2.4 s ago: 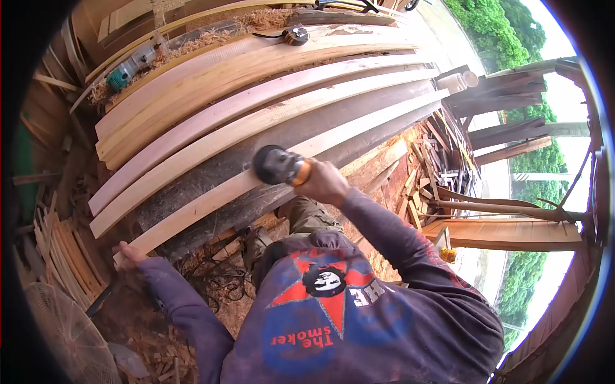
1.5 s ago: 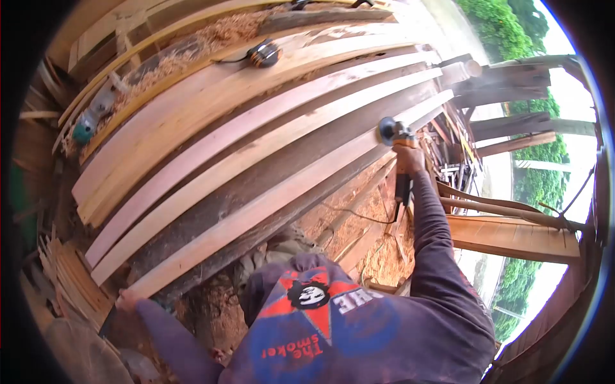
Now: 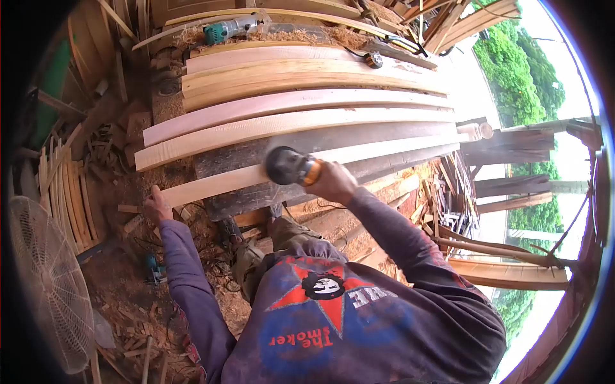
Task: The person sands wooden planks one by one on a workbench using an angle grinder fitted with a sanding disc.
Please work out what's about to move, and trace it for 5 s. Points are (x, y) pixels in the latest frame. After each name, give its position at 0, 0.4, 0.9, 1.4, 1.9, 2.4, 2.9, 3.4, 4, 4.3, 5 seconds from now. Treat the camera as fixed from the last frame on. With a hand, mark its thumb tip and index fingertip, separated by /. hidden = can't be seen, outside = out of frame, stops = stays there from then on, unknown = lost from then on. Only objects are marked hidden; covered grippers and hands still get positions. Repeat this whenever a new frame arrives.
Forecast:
orange and black angle grinder: (302, 170) (388, 157) (393, 161) (328, 176) (233, 197) (175, 216) (294, 187) (271, 194) (179, 229) (271, 211) (379, 177)
long pale wooden plank: (258, 175) (314, 163) (320, 168) (281, 179) (274, 181) (261, 186) (263, 186) (240, 192) (267, 183) (285, 177) (322, 166)
left hand: (154, 184)/(157, 194) (146, 186)/(148, 195) (156, 205)/(159, 211) (149, 209)/(162, 205) (165, 213)/(167, 206) (166, 211)/(169, 203) (161, 212)/(164, 207) (163, 209)/(166, 206) (165, 212)/(168, 205) (158, 211)/(163, 205) (166, 214)/(162, 204)
right hand: (307, 186)/(310, 174) (389, 170)/(392, 161) (388, 170)/(390, 167) (321, 193)/(330, 186) (232, 218)/(242, 201) (183, 232)/(187, 214) (293, 207)/(302, 191) (267, 216)/(277, 204) (190, 249)/(197, 225) (268, 231)/(279, 215) (372, 188)/(377, 189)

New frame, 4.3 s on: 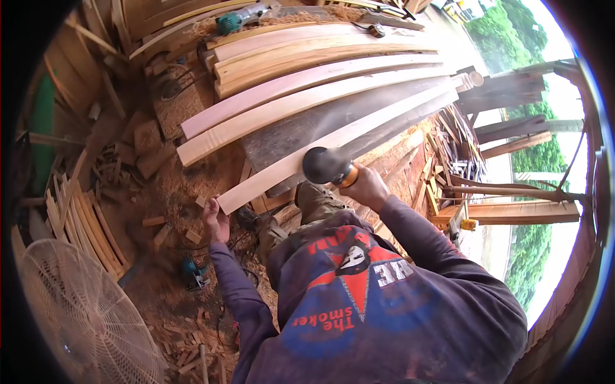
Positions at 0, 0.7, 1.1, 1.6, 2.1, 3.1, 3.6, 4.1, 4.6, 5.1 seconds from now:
orange and black angle grinder: (336, 170) (407, 130) (430, 110) (426, 110) (387, 122) (336, 168) (354, 157) (292, 165) (241, 195) (358, 139)
long pale wooden plank: (334, 141) (357, 129) (355, 134) (345, 138) (329, 145) (333, 136) (309, 144) stops
left hand: (213, 201)/(215, 195) (226, 201)/(214, 194) (227, 196)/(213, 196) (227, 200)/(211, 196) (226, 207)/(215, 199) (216, 187)/(226, 196) (201, 189)/(217, 184) (209, 195)/(214, 187) (216, 195)/(220, 184) (228, 195)/(218, 186)
right hand: (339, 188)/(343, 173) (404, 139)/(407, 140) (427, 115)/(428, 117) (422, 116)/(424, 117) (388, 135)/(389, 133) (344, 192)/(345, 176) (357, 175)/(359, 164) (302, 186)/(306, 169) (259, 211)/(261, 196) (358, 156)/(362, 149)

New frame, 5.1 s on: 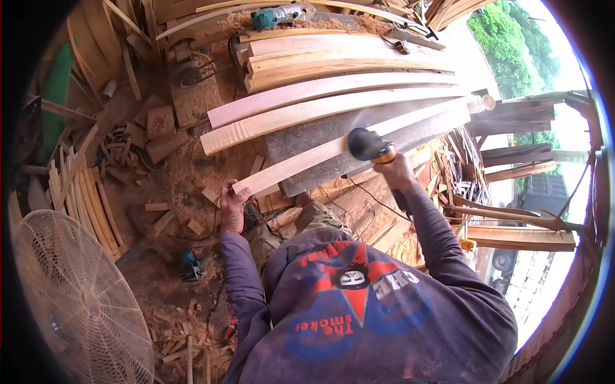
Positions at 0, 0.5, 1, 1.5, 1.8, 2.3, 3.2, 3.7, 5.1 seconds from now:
orange and black angle grinder: (379, 151) (345, 152) (255, 187) (365, 152) (399, 137) (427, 126) (384, 137) (343, 148) (458, 128)
long pale wooden plank: (336, 148) (306, 160) (337, 146) (369, 133) (352, 143) (357, 139) (327, 148) (333, 143) (352, 146)
left hand: (246, 189)/(236, 180) (229, 190)/(232, 181) (231, 189)/(235, 178) (239, 174)/(242, 181) (233, 177)/(231, 181) (235, 176)/(233, 178) (230, 169)/(229, 170) (228, 166)/(226, 167) (209, 160)/(207, 172)
right hand: (377, 167)/(381, 161) (342, 170)/(348, 161) (268, 207)/(273, 186) (369, 168)/(373, 157) (400, 151)/(401, 144) (427, 136)/(428, 132) (386, 154)/(388, 151) (345, 170)/(349, 162) (454, 132)/(454, 133)

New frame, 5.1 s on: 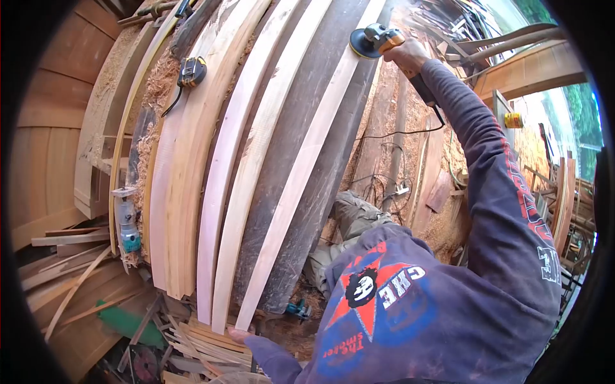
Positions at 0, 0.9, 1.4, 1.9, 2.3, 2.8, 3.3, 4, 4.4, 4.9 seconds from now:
orange and black angle grinder: (387, 42) (313, 178) (265, 280) (284, 263) (352, 125) (377, 41) (380, 35) (349, 94) (339, 115) (330, 141)
long pale wooden plank: (307, 158) (295, 224) (293, 216) (299, 192) (316, 161) (334, 131) (332, 145) (331, 161) (330, 171) (319, 184)
left hand: (228, 326)/(235, 323) (237, 326)/(243, 320) (239, 326)/(245, 321) (235, 326)/(243, 320) (235, 328)/(243, 327) (239, 301)/(252, 303) (242, 303)/(253, 309) (247, 295)/(258, 302) (246, 299)/(265, 305) (250, 300)/(257, 308)
right hand: (386, 57)/(390, 53) (320, 203)/(325, 185) (276, 290)/(275, 275) (303, 274)/(299, 254) (362, 145)/(365, 128) (384, 55)/(385, 47) (381, 53)/(381, 49) (352, 114)/(358, 103) (340, 138)/(344, 122) (337, 159)/(346, 144)

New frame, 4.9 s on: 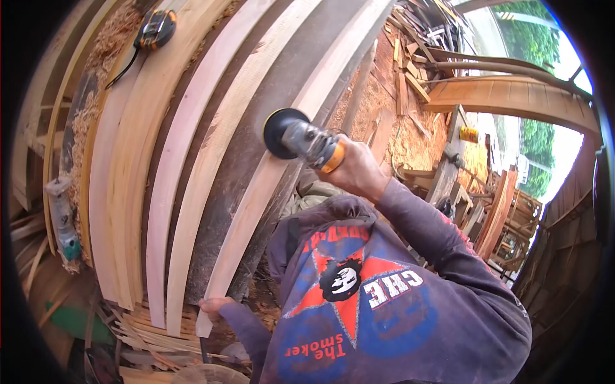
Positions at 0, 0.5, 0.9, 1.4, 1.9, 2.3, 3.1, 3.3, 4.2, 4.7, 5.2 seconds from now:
orange and black angle grinder: (312, 145) (306, 163) (379, 60) (407, 13) outside (387, 19) (394, 12) (408, 2) outside outside outside
long pale wooden plank: (269, 171) (271, 128) (281, 115) (307, 83) (304, 86) (289, 103) (302, 83) (307, 78) hidden hidden hidden
left hand: (201, 298)/(208, 304) (211, 300)/(206, 302) (215, 299)/(210, 301) (211, 278)/(209, 285) (204, 278)/(204, 286) (197, 290)/(200, 297) (201, 273)/(209, 285) (211, 253)/(221, 266) unknown
right hand: (320, 168)/(329, 150) (326, 185)/(329, 165) (390, 81)/(392, 74) (414, 28)/(415, 24) (411, 11)/(411, 5) (392, 37)/(392, 29) (408, 30)/(406, 23) (417, 15)/(414, 10) outside outside outside

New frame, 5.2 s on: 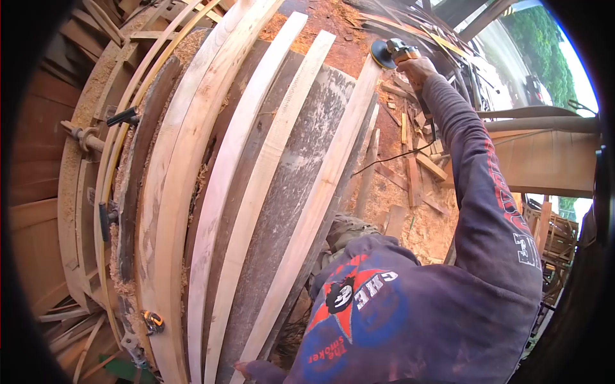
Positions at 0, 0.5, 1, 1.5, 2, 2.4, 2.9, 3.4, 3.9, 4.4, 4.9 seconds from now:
orange and black angle grinder: (402, 56) (371, 129) (325, 244) (390, 126) (403, 73) (402, 55) (381, 82) (349, 168) (306, 270) (307, 281) (353, 176)
long pale wooden plank: hidden hidden hidden hidden hidden hidden hidden hidden (275, 274) (277, 271) (301, 238)
right hand: (398, 69)/(403, 67) (379, 152)/(379, 140) (342, 263)/(341, 245) (391, 146)/(396, 138) (401, 86)/(406, 84) (399, 68)/(405, 68) (386, 102)/(388, 94) (359, 189)/(359, 175) (320, 284)/(316, 269) (323, 293)/(320, 278) (363, 198)/(365, 180)

